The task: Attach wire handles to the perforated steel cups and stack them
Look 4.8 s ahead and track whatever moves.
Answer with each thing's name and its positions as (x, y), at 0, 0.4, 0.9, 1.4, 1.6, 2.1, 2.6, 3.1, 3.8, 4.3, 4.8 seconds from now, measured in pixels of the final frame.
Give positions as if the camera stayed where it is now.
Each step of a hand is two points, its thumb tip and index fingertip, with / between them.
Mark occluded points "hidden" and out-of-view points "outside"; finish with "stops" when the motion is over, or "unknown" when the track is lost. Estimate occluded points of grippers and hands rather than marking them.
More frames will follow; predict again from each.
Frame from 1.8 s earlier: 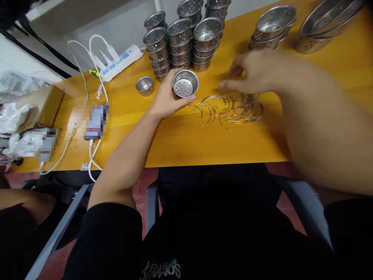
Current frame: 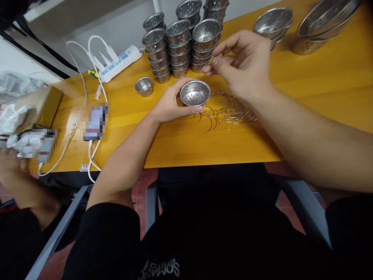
perforated steel cup: (195, 94) (192, 91) (195, 100) (194, 94) (189, 87) (189, 88) (190, 88) (191, 88) (188, 89) (188, 89) (182, 83)
curved wire handle: (209, 66) (204, 78) (200, 85) (208, 83) (209, 73) (201, 77) (201, 77) (199, 80) (192, 92) (191, 92) (183, 86)
left hand: (198, 114)/(199, 83) (198, 114)/(195, 82) (199, 125)/(201, 91) (199, 116)/(197, 80) (198, 106)/(190, 74) (197, 105)/(189, 76) (196, 108)/(190, 73) (201, 105)/(192, 78) (198, 106)/(192, 79) (200, 103)/(192, 78) (193, 96)/(183, 70)
right hand: (201, 60)/(210, 58) (203, 79)/(199, 82) (192, 96)/(196, 88) (194, 90)/(200, 89) (199, 73)/(205, 75) (193, 81)/(191, 83) (188, 79)/(192, 83) (185, 81)/(192, 83) (191, 97)/(200, 90) (190, 98)/(199, 92) (189, 96)/(192, 85)

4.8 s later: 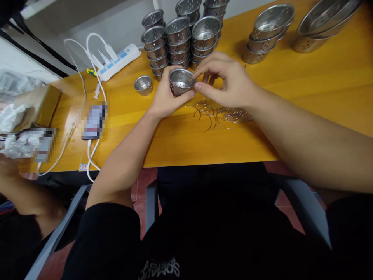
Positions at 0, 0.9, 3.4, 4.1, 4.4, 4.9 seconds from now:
perforated steel cup: (181, 82) (266, 6) (282, 12) stops
perforated steel cup: (143, 86) (143, 86) (148, 79) (175, 78) stops
curved wire handle: hidden hidden hidden (204, 99) (204, 88) (216, 82)
left hand: (192, 95)/(182, 69) (191, 93)/(182, 64) (158, 81)/(145, 72) (186, 92)/(174, 60) (187, 95)/(176, 65) (185, 96)/(177, 65)
right hand: (189, 94)/(192, 84) (247, 27)/(261, 7) (208, 107)/(207, 94) (205, 102)/(209, 98) (206, 92)/(205, 90) (200, 76)/(211, 72)

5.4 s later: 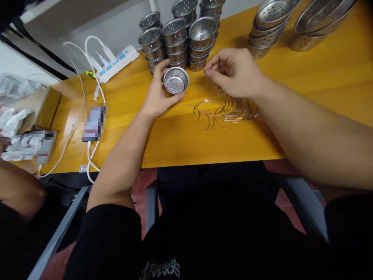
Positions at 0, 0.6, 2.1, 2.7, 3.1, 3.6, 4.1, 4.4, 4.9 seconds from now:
perforated steel cup: (175, 81) (176, 82) (186, 88) (187, 88) (185, 89) (185, 89) (181, 86) (183, 85) (184, 86)
curved wire handle: (214, 82) (215, 82) (196, 79) (195, 82) (190, 93) (188, 93) (183, 89) (184, 90) hidden
left hand: (185, 96)/(172, 62) (182, 98)/(175, 70) (199, 105)/(186, 76) (195, 105)/(187, 79) (193, 106)/(187, 81) (192, 103)/(186, 81) (188, 99)/(183, 76) (188, 102)/(185, 74) (191, 100)/(185, 71)
right hand: (194, 78)/(205, 76) (194, 77)/(204, 76) (182, 81)/(194, 81) (183, 82)/(192, 84) (184, 97)/(195, 88) (184, 99)/(195, 90) (187, 90)/(191, 83) (189, 103)/(185, 94) (188, 102)/(183, 91)

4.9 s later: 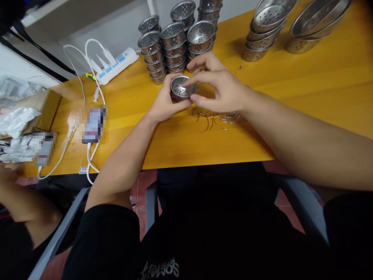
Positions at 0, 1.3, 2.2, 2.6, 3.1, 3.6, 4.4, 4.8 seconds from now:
perforated steel cup: (183, 89) (259, 68) (271, 61) stops
perforated steel cup: (200, 35) (200, 35) (207, 41) (217, 31) (183, 88) (175, 82) (178, 86) (184, 91)
curved wire handle: hidden hidden hidden hidden hidden hidden (207, 96) (204, 68)
left hand: (190, 102)/(184, 74) (188, 104)/(185, 84) (190, 103)/(185, 86) (189, 104)/(185, 86) (190, 107)/(182, 71) (181, 98)/(170, 64) (184, 101)/(175, 69) (185, 112)/(187, 81)
right hand: (187, 105)/(181, 93) (244, 63)/(252, 61) (204, 66)/(209, 57) (210, 60)/(218, 53) (184, 106)/(187, 92) (213, 108)/(227, 96) (212, 100)/(204, 96) (196, 64)/(206, 62)

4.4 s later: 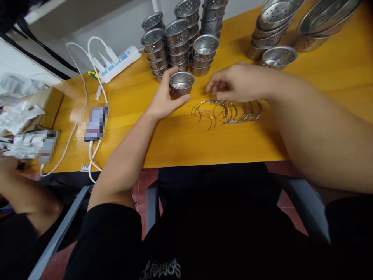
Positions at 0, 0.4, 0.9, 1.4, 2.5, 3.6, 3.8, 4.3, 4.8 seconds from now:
perforated steel cup: (181, 84) (187, 89) (192, 92) (186, 85) (185, 88) (182, 81) (181, 83) (183, 84) (184, 86)
curved wire handle: (210, 95) (208, 66) (202, 70) (203, 75) (210, 76) (204, 70) stops
left hand: (187, 100)/(178, 67) (188, 111)/(190, 80) (191, 109)/(198, 85) (188, 106)/(190, 78) (190, 107)/(187, 77) (179, 98)/(183, 70) (185, 102)/(182, 70) (180, 106)/(184, 70) (187, 104)/(186, 74)
right hand: (215, 99)/(207, 95) (200, 61)/(210, 59) (202, 60)/(210, 57) (193, 82)/(198, 79) (194, 79)/(204, 77) stops

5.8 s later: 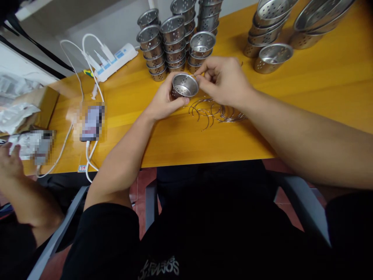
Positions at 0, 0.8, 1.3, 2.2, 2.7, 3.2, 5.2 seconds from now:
perforated steel cup: (185, 86) (188, 88) (182, 85) (182, 85) (180, 84) (187, 89) (287, 37)
curved wire handle: (196, 77) (193, 82) (188, 88) (186, 88) (181, 88) (186, 91) hidden
left hand: (182, 107)/(186, 76) (198, 109)/(190, 79) (189, 104)/(188, 80) (191, 103)/(186, 77) (188, 101)/(182, 73) (194, 106)/(185, 73) (189, 102)/(187, 80)
right hand: (185, 85)/(195, 83) (180, 85)/(187, 81) (184, 93)/(195, 84) (181, 89)/(191, 79) (182, 102)/(185, 91) (183, 107)/(186, 79) (249, 66)/(282, 48)

